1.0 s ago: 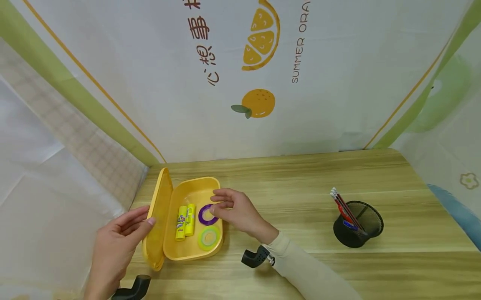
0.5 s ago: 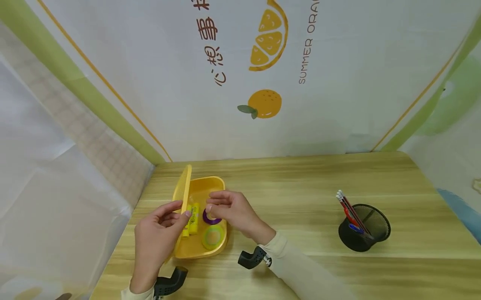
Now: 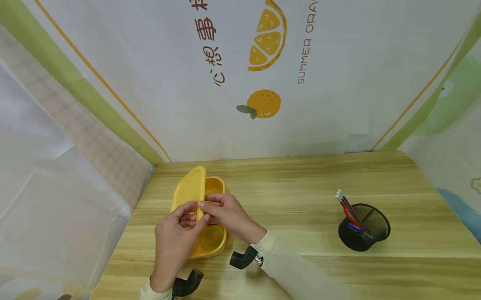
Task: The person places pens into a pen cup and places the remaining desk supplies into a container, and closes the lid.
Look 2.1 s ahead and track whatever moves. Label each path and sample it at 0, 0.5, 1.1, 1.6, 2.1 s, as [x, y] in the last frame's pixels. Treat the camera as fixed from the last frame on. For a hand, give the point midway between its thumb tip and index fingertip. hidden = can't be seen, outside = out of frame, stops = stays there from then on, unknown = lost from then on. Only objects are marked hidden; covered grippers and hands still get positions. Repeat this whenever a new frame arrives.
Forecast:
left hand: [199, 211] [199, 212] [171, 214] [167, 215] unknown
right hand: [194, 204] [195, 207] [203, 205] [210, 203] unknown

